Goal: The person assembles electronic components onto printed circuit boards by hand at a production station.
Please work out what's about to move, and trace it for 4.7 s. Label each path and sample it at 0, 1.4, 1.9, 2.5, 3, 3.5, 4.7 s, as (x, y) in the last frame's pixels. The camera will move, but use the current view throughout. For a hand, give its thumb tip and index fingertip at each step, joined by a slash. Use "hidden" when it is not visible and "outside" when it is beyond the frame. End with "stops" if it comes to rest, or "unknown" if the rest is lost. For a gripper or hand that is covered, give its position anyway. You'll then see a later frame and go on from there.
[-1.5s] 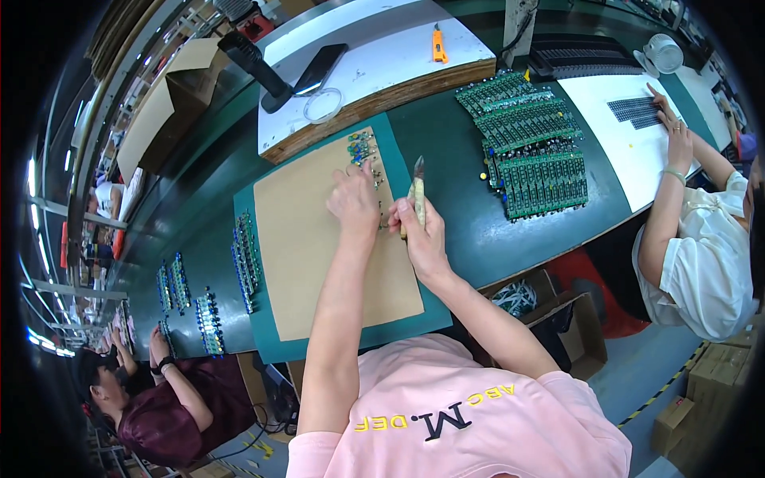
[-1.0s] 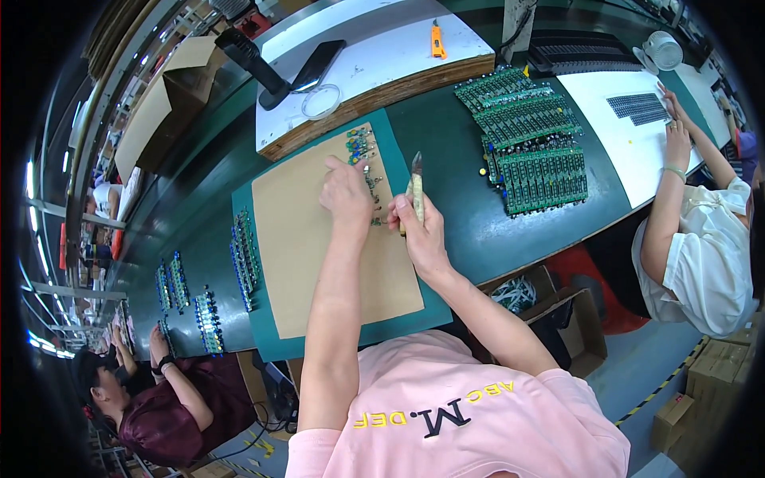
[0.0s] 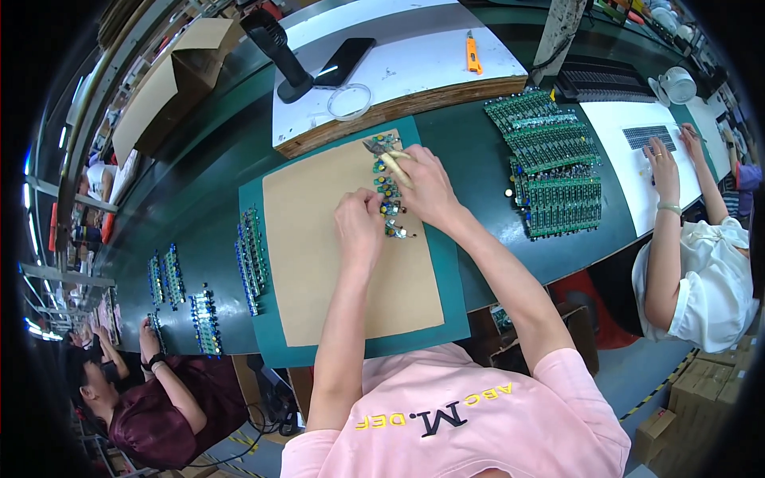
yellow-handled cutting pliers: (392, 161) (435, 210) (289, 221) (345, 219) (348, 276) (353, 288) (349, 307)
green circuit board panel: (245, 265) (254, 269) (241, 292) (300, 299) (314, 291) (315, 299) (317, 306)
left hand: (374, 207)/(370, 196) (251, 274)/(241, 273) (243, 287)/(238, 268) (281, 251)/(295, 257) (286, 252)/(306, 262) (282, 253)/(312, 268) (298, 243)/(317, 267)
right hand: (399, 177)/(394, 171) (417, 230)/(420, 223) (276, 247)/(274, 235) (328, 244)/(328, 242) (341, 295)/(349, 280) (351, 315)/(353, 311) (346, 338)/(345, 336)

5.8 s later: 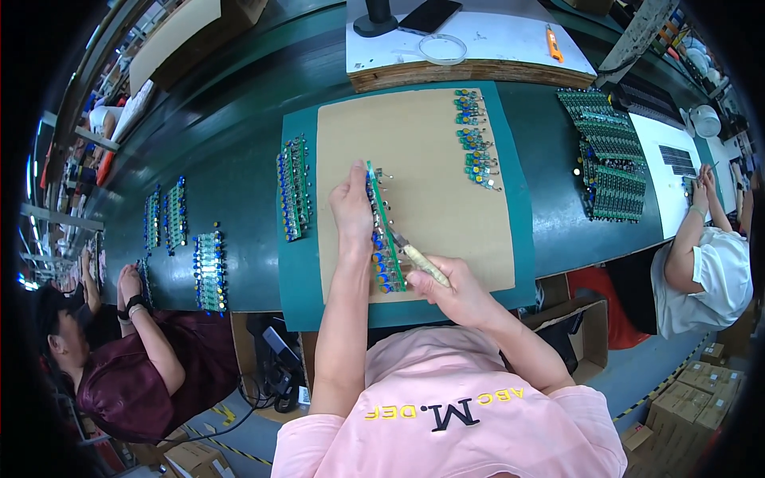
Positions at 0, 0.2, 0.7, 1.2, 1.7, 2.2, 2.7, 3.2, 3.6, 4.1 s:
yellow-handled cutting pliers: (417, 257) (406, 250) (475, 170) (532, 198) (547, 209) (546, 206) (551, 210) stops
green circuit board panel: (382, 233) (382, 230) (453, 200) (512, 219) (532, 218) (530, 212) (534, 218) stops
bunch of small circuit boards: hidden hidden (409, 217) (445, 199) (467, 206) (468, 198) (469, 209) (477, 203) (483, 200) (483, 200)
left hand: (356, 161)/(372, 188) (351, 162)/(370, 187) (400, 158)/(414, 192) (443, 145)/(442, 185) (468, 173)/(450, 188) (466, 166)/(447, 172) (448, 197)/(437, 187) (468, 244)/(475, 218) (462, 229)/(465, 218) (461, 226)/(462, 216)
right hand: (409, 287)/(411, 284) (399, 269)/(403, 260) (473, 198)/(450, 176) (530, 217)/(509, 197) (543, 214)/(529, 201) (542, 208)/(528, 198) (545, 215)/(534, 203) stops

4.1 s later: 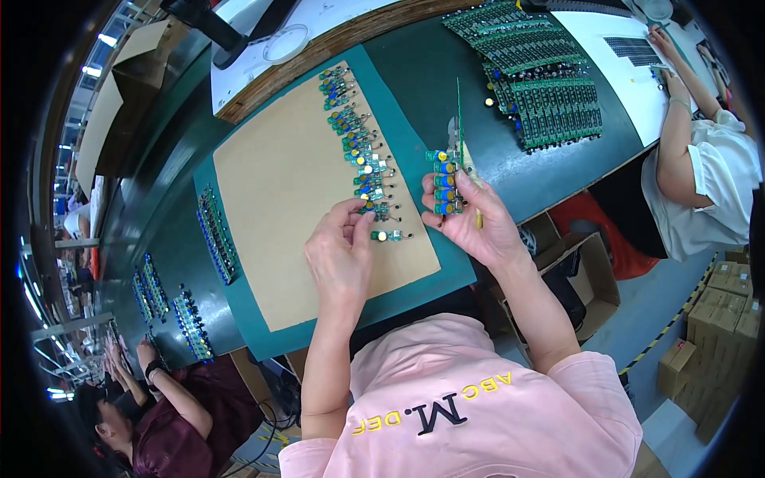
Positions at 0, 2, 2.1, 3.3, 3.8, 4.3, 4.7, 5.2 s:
yellow-handled cutting pliers: (463, 161) (396, 184) (398, 178) (384, 253) (381, 273) (372, 277) (366, 279) (368, 296)
green circuit board panel: (447, 183) (362, 234) (362, 234) (338, 244) (341, 256) (313, 240) (300, 246) (305, 250)
thin green board edge strip: hidden (358, 179) (358, 179) (319, 190) (326, 207) (310, 192) (293, 194) (306, 208)
left hand: (364, 218)/(361, 208) (336, 217)/(349, 229) (335, 216)/(348, 228) (297, 223)/(321, 235) (304, 223)/(335, 241) (266, 219)/(295, 235) (251, 229)/(284, 241) (265, 224)/(292, 243)
right hand: (460, 176)/(439, 164) (375, 229)/(376, 224) (376, 226)/(377, 220) (383, 278)/(387, 263) (377, 307)/(380, 303) (365, 301)/(376, 283) (361, 302)/(371, 287) (365, 320)/(374, 318)

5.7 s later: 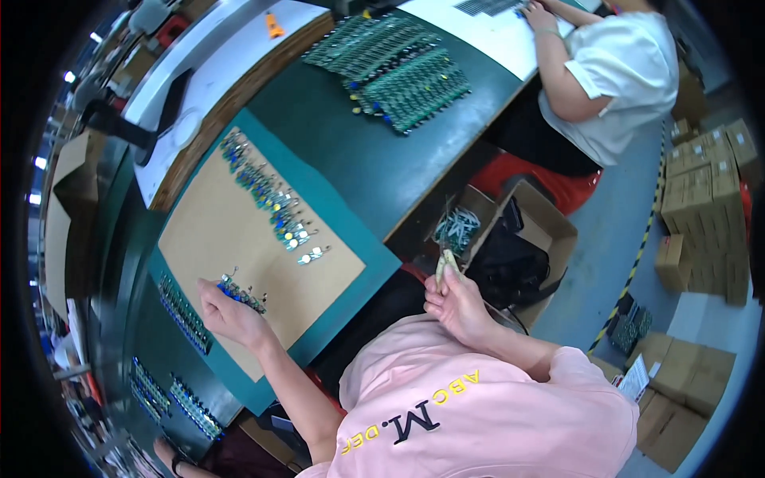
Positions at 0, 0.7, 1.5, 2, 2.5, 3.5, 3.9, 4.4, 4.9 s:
yellow-handled cutting pliers: (445, 265) (450, 215) (334, 230) (328, 248) (348, 190) (324, 213) (320, 260) (337, 212) (334, 217)
green circuit board panel: (241, 295) (271, 284) (332, 305) (293, 305) (330, 265) (323, 268) stops
single small circuit board: hidden hidden hidden hidden hidden hidden (319, 286) (197, 245) (212, 163)
left hand: (200, 287)/(225, 298) (224, 268)/(254, 282) (286, 277)/(315, 290) (260, 283)/(281, 294) (302, 247)/(307, 267) (296, 263)/(291, 278) (322, 291)/(317, 279) (214, 244)/(207, 237) (219, 168)/(215, 166)
right hand: (447, 264)/(442, 288) (456, 198)/(446, 209) (344, 255)/(335, 269) (336, 253)/(327, 272) (340, 211)/(338, 223) (321, 240)/(323, 236) (337, 269)/(324, 260) (329, 246)/(324, 236) (332, 234)/(326, 223)

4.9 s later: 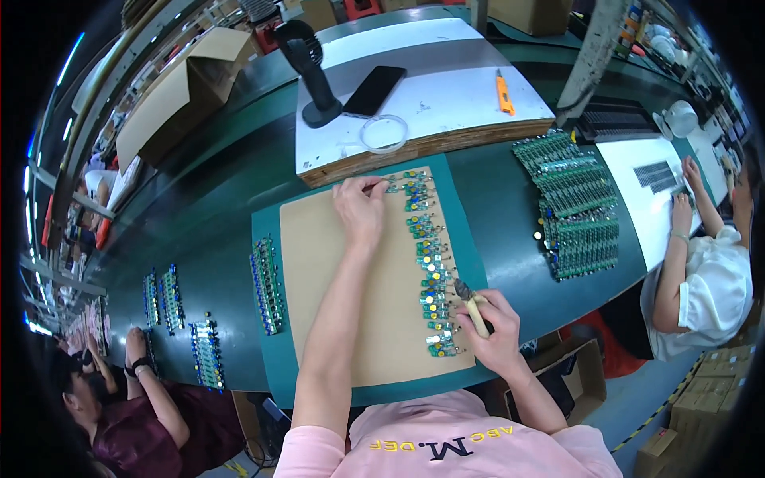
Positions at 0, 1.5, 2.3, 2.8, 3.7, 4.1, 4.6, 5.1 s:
yellow-handled cutting pliers: (472, 308) (296, 208) (327, 287) (332, 294) (332, 300) (329, 317) (333, 330) (332, 308)
green circuit board panel: (267, 286) (282, 317) (293, 304) (292, 309) (293, 307) (288, 304) (296, 320) (285, 307)
left hand: (383, 184)/(380, 178) (297, 316)/(281, 293) (263, 268)/(279, 263) (261, 279)/(274, 269) (244, 259)/(273, 282) (239, 266)/(266, 287) (252, 266)/(275, 288) (247, 258)/(273, 269)
right hand: (461, 319)/(464, 310) (276, 254)/(281, 241) (316, 312)/(326, 295) (326, 320)/(335, 304) (318, 331)/(330, 326) (327, 334)/(333, 319) (329, 355)/(337, 349) (315, 338)/(322, 327)

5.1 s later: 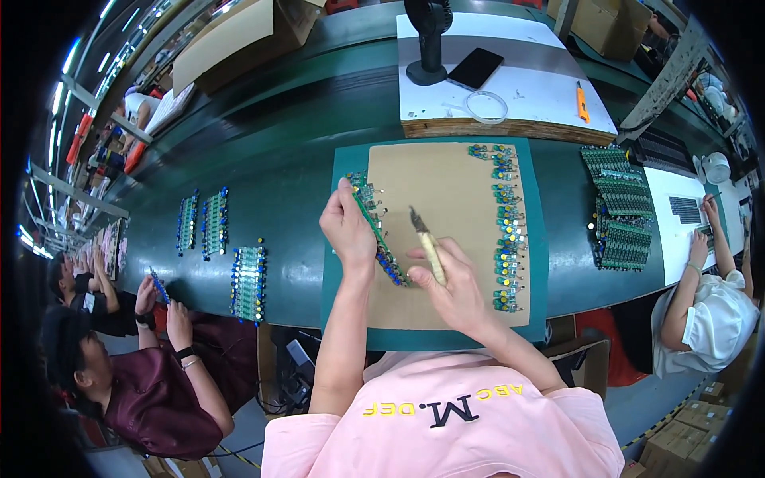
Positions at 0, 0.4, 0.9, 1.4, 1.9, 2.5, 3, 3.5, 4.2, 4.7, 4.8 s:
yellow-handled cutting pliers: (427, 245) (470, 201) (492, 193) (549, 202) (544, 209) stops
green circuit board panel: (379, 237) (443, 241) (472, 232) (529, 229) (526, 238) stops
bunch of small circuit boards: hidden (395, 227) (435, 210) (458, 186) (467, 173) (454, 172) (463, 176) (470, 178) stops
left hand: (347, 183)/(368, 201) (373, 179)/(395, 207) (423, 165)/(425, 199) (449, 153)/(444, 174) (461, 154)/(448, 165) (443, 160)/(432, 166) (449, 190)/(450, 186) (457, 196)/(457, 189) (470, 209)/(476, 200) stops
right hand: (405, 271)/(410, 262) (445, 228)/(430, 214) (492, 213)/(478, 196) (538, 216)/(525, 201) (539, 222)/(526, 211) (538, 225)/(524, 212) stops

